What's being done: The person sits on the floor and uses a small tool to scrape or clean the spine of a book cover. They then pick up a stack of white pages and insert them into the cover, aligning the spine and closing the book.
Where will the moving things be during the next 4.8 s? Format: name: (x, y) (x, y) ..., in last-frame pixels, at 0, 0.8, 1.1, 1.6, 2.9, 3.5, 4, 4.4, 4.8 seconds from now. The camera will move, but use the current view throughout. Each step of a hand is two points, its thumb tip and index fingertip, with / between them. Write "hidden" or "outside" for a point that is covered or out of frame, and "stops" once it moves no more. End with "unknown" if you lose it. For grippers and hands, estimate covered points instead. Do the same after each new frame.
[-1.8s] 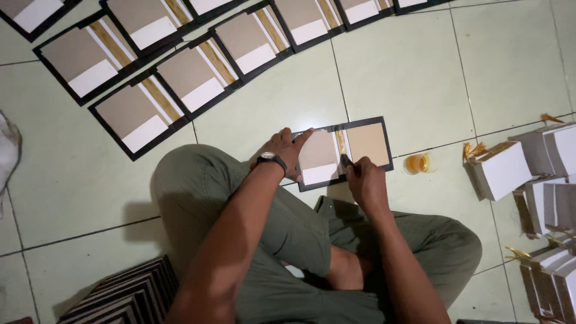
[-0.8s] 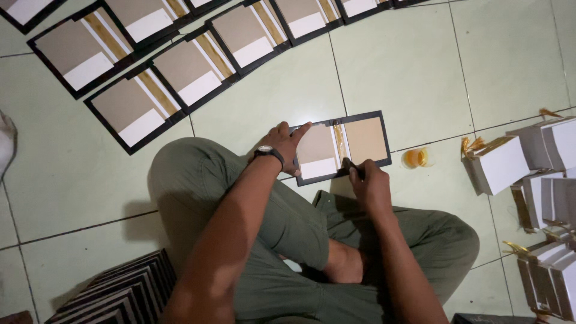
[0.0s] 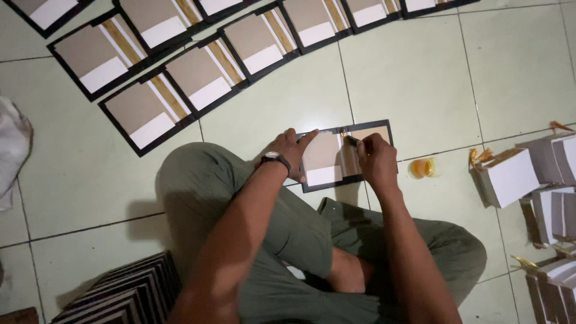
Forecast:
small black glue spreader: (355, 142) (348, 134) (353, 142) (353, 150) (359, 186) (371, 184) (447, 173) (437, 168) (443, 169)
right hand: (360, 143)/(364, 145) (350, 138)/(354, 137) (354, 146)/(357, 145) (353, 155)/(357, 155) (357, 191)/(363, 192) (378, 188)/(381, 187) (460, 172)/(463, 172) (443, 163)/(446, 168) (459, 165)/(454, 176)

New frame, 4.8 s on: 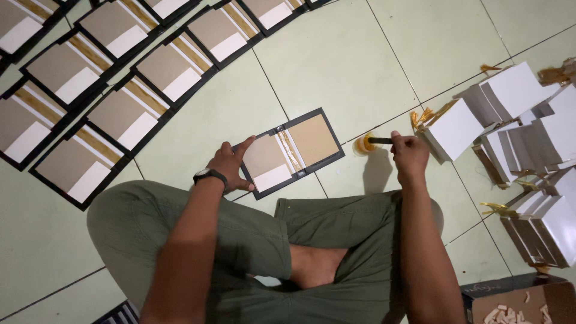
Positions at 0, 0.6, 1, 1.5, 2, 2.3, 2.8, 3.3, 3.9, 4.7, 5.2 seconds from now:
small black glue spreader: (382, 140) (406, 140) (384, 144) (393, 145) (448, 137) (422, 142) (395, 145) (422, 143) (336, 174) (315, 177) (309, 174)
right hand: (394, 132)/(394, 144) (421, 140)/(419, 145) (392, 150)/(397, 145) (398, 153)/(405, 148) (453, 149)/(466, 136) (422, 150)/(434, 141) (394, 153)/(405, 145) (418, 155)/(436, 146) (334, 185)/(344, 172) (321, 186)/(325, 175) (317, 180)/(322, 173)

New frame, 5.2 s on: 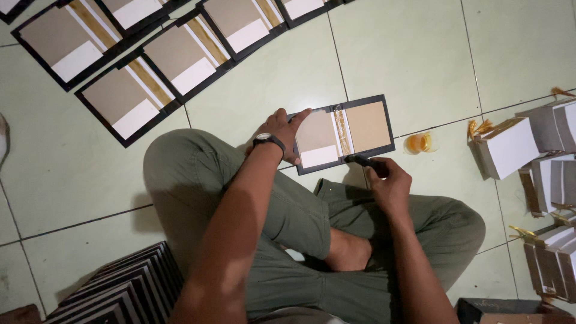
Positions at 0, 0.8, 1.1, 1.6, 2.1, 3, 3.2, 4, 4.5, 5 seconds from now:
small black glue spreader: (360, 160) (358, 154) (355, 153) (354, 147) (354, 141) (357, 134) (359, 134) (351, 138) (351, 143) (353, 147)
right hand: (368, 168)/(374, 161) (361, 157)/(362, 150) (359, 155)/(359, 149) (357, 150)/(359, 144) (355, 145)/(358, 139) (362, 140)/(361, 131) (364, 139)/(363, 134) (360, 147)/(356, 141) (358, 153)/(354, 148) (362, 157)/(358, 153)

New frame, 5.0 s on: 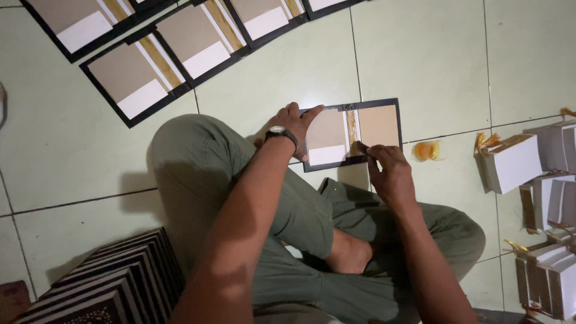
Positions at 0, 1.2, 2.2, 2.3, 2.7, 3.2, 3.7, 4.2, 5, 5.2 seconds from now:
small black glue spreader: (363, 148) (364, 161) (367, 159) (370, 161) (369, 152) (368, 137) (364, 152) (365, 155) (368, 166) (369, 165)
right hand: (371, 159)/(367, 154) (372, 170)/(368, 167) (379, 159)/(380, 159) (381, 161)/(383, 162) (374, 152)/(378, 153) (373, 138)/(375, 137) (374, 162)/(375, 160) (376, 164)/(376, 164) (378, 175)/(377, 177) (379, 176)/(379, 177)

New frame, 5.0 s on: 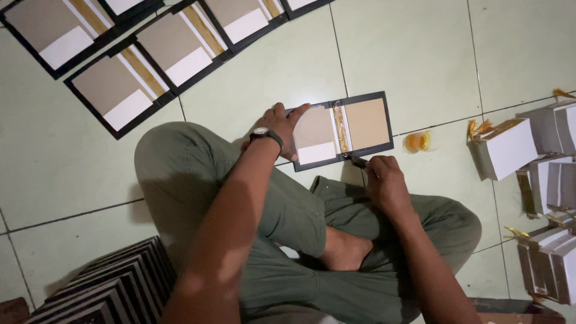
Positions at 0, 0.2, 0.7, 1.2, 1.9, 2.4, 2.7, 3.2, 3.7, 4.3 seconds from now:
small black glue spreader: (358, 162) (359, 161) (377, 153) (374, 154) (372, 154) (370, 151) (372, 153) (377, 148) (394, 148) (411, 150)
open black-edged book cover: (341, 131) (341, 130) (342, 130) (343, 132) (338, 127) (340, 132) (338, 133) (344, 136) (357, 130) (350, 72)
left hand: (296, 163)/(307, 101) (297, 161)/(306, 101) (294, 157)/(299, 100) (296, 157)/(289, 112) (288, 150)/(278, 108) (291, 151)/(281, 114) (293, 127)/(290, 115) (309, 122)/(306, 117) (311, 119)/(308, 116) (314, 50)/(309, 50)
right hand: (370, 170)/(369, 172) (371, 171)/(370, 172) (389, 161)/(386, 159) (384, 160)/(383, 156) (383, 165)/(379, 159) (379, 159)/(380, 154) (382, 162)/(381, 155) (388, 158)/(385, 152) (396, 158)/(395, 149) (408, 161)/(408, 152)

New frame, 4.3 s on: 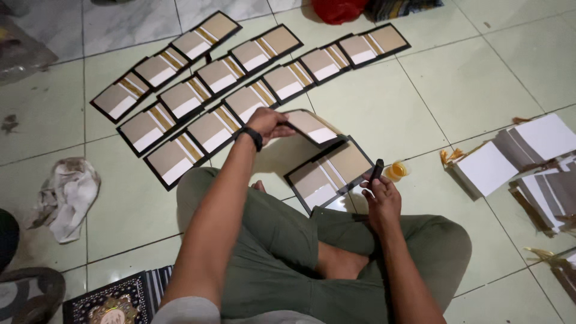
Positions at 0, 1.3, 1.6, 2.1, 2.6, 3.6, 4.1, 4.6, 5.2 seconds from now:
small black glue spreader: (376, 172) (286, 118) (287, 125) (286, 125) (287, 121) (424, 167) (412, 168) (407, 171) (405, 170)
open black-edged book cover: (317, 126) outside (238, 4) (243, 14) stops
left hand: (289, 116)/(287, 117) outside (213, 9)/(216, 13) (218, 26)/(218, 27) (211, 18)/(213, 14) (286, 158)/(281, 149) (306, 198)/(301, 162) (337, 179)/(340, 156) (392, 179)/(391, 157)
right hand: (375, 180)/(376, 175) (282, 121)/(286, 124) (284, 127)/(288, 127) (283, 126)/(289, 129) (282, 122)/(288, 127) (428, 173)/(437, 166) (413, 166)/(417, 168) (409, 166)/(411, 170) (408, 167)/(410, 171)

